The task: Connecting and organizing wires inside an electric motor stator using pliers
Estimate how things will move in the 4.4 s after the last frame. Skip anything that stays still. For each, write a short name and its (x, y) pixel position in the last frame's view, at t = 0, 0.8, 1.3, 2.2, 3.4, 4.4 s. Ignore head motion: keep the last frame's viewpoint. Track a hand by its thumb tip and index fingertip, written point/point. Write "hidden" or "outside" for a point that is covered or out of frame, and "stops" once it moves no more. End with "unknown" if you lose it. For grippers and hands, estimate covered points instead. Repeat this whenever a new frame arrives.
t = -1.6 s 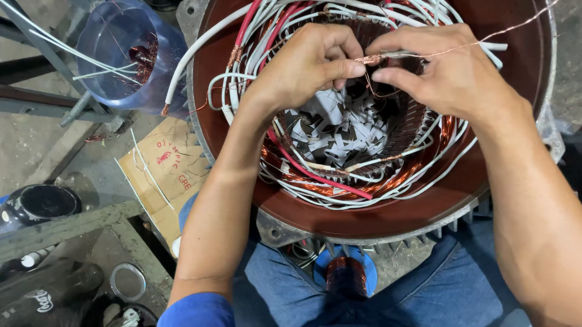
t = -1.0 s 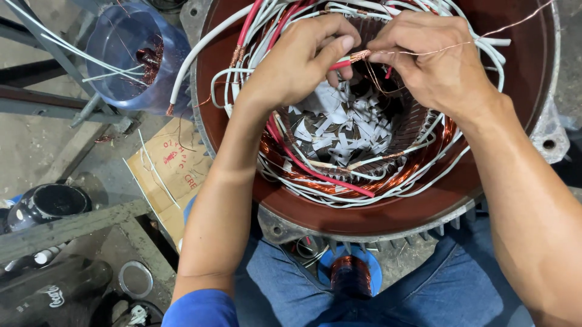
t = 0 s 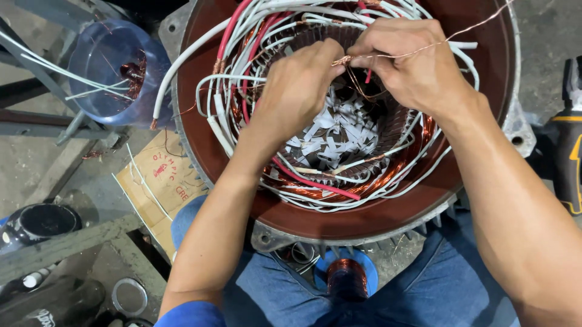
red and white wire bundle with copper splice: (343, 61) (354, 61) (364, 69) (351, 49) (351, 48) (350, 54)
pliers with black and yellow handles: (571, 127) (571, 127) (571, 127) (571, 127) outside outside
left hand: (342, 66)/(330, 71) (352, 68)/(338, 68) (355, 76)/(351, 65) (345, 56)/(347, 49) (347, 54)/(340, 60) (343, 59)/(335, 61)
right hand: (349, 58)/(358, 60) (365, 53)/(360, 58) (353, 41)/(359, 58) (539, 93)/(580, 65) (567, 118)/outside outside

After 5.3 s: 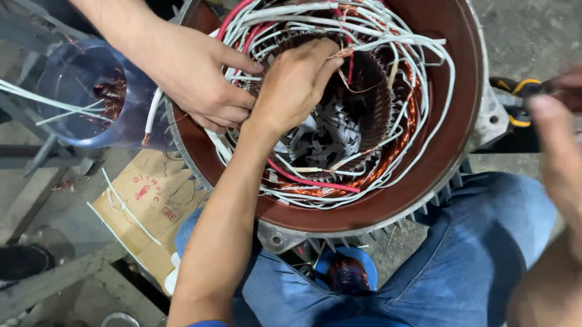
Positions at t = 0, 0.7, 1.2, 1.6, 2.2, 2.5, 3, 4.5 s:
left hand: (339, 58)/(327, 67) (337, 75)/(333, 57) (325, 66)/(317, 72) (322, 65)/(314, 69) (331, 64)/(329, 63) (327, 71)/(331, 66) (320, 73)/(333, 66) (320, 63)/(322, 55)

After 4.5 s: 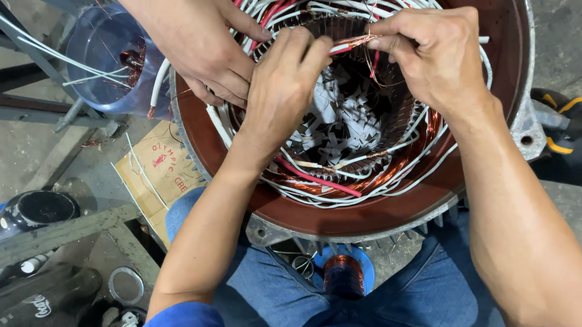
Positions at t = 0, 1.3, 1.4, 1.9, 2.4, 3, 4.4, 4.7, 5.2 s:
red and white wire bundle with copper splice: (358, 41) (365, 47) (364, 48) (367, 50) (361, 48) (359, 58) (362, 56) (365, 57) (363, 53)
left hand: (322, 52)/(325, 43) (353, 53)/(350, 55) (352, 54)/(349, 57) (356, 53)/(354, 57) (355, 53)/(353, 54) (355, 57)/(347, 64) (339, 56)/(349, 53) stops
right hand: (365, 37)/(368, 32) (370, 57)/(369, 33) (373, 53)/(378, 39) (382, 51)/(384, 48) (370, 44)/(371, 41) (365, 46)/(376, 58) (393, 51)/(396, 67) (375, 54)/(365, 47) (370, 57)/(367, 51)

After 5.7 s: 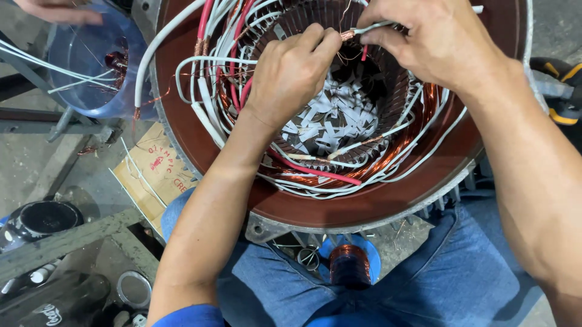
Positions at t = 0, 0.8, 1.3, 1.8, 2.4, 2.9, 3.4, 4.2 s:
red and white wire bundle with copper splice: (346, 35) (339, 32) (342, 34) (338, 34) (333, 32) (335, 34) (334, 33) (331, 41)
left hand: (324, 45)/(326, 43) (331, 37)/(321, 47) (334, 39)/(323, 44) (329, 37)/(318, 45) (323, 39)/(311, 47) (325, 42)/(313, 44) (328, 42)/(313, 42) (332, 49)/(309, 53)
right hand: (364, 37)/(361, 26) (360, 38)/(362, 21) (361, 33)/(368, 25) (358, 37)/(364, 32) (368, 29)/(365, 37) (352, 36)/(350, 23) (363, 45)/(345, 22) (357, 41)/(343, 30)

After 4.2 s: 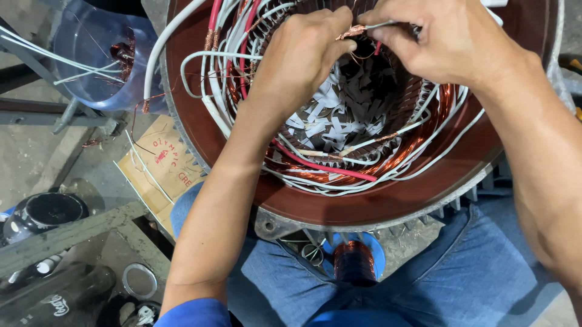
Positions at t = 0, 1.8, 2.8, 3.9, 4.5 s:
red and white wire bundle with copper splice: (353, 32) (357, 16) (363, 14) (356, 8) (366, 6)
left hand: (354, 41)/(330, 44) (336, 25)/(336, 38) (349, 25)/(340, 32) (346, 18)/(336, 20) (354, 19)/(343, 21)

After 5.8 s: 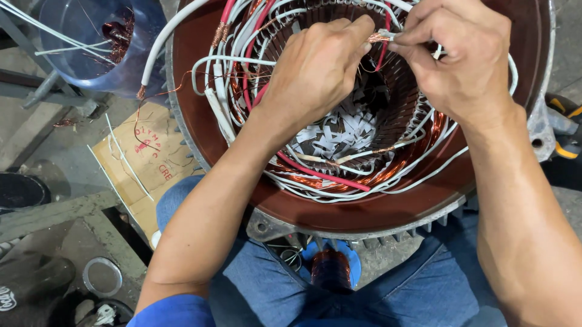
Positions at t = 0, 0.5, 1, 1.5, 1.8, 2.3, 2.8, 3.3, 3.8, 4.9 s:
red and white wire bundle with copper splice: (376, 38) (383, 45) (377, 45) (374, 47) (372, 48) (371, 46) (375, 42) (372, 45) (370, 45) (386, 25)
left hand: (364, 45)/(354, 46) (369, 49)/(361, 52) (365, 52)/(351, 53) (367, 51)/(351, 55) (372, 55)/(353, 57) (359, 61)/(365, 44) (359, 57)/(359, 44) (359, 51)/(359, 51) (332, 58)/(352, 47) (376, 30)/(366, 28)
right hand: (394, 34)/(405, 44) (390, 36)/(397, 37) (392, 46)/(392, 30) (386, 47)/(386, 37) (390, 44)/(380, 44) (390, 47)/(377, 33) (390, 44)/(378, 37) (368, 56)/(370, 37) (369, 46)/(372, 37) unknown

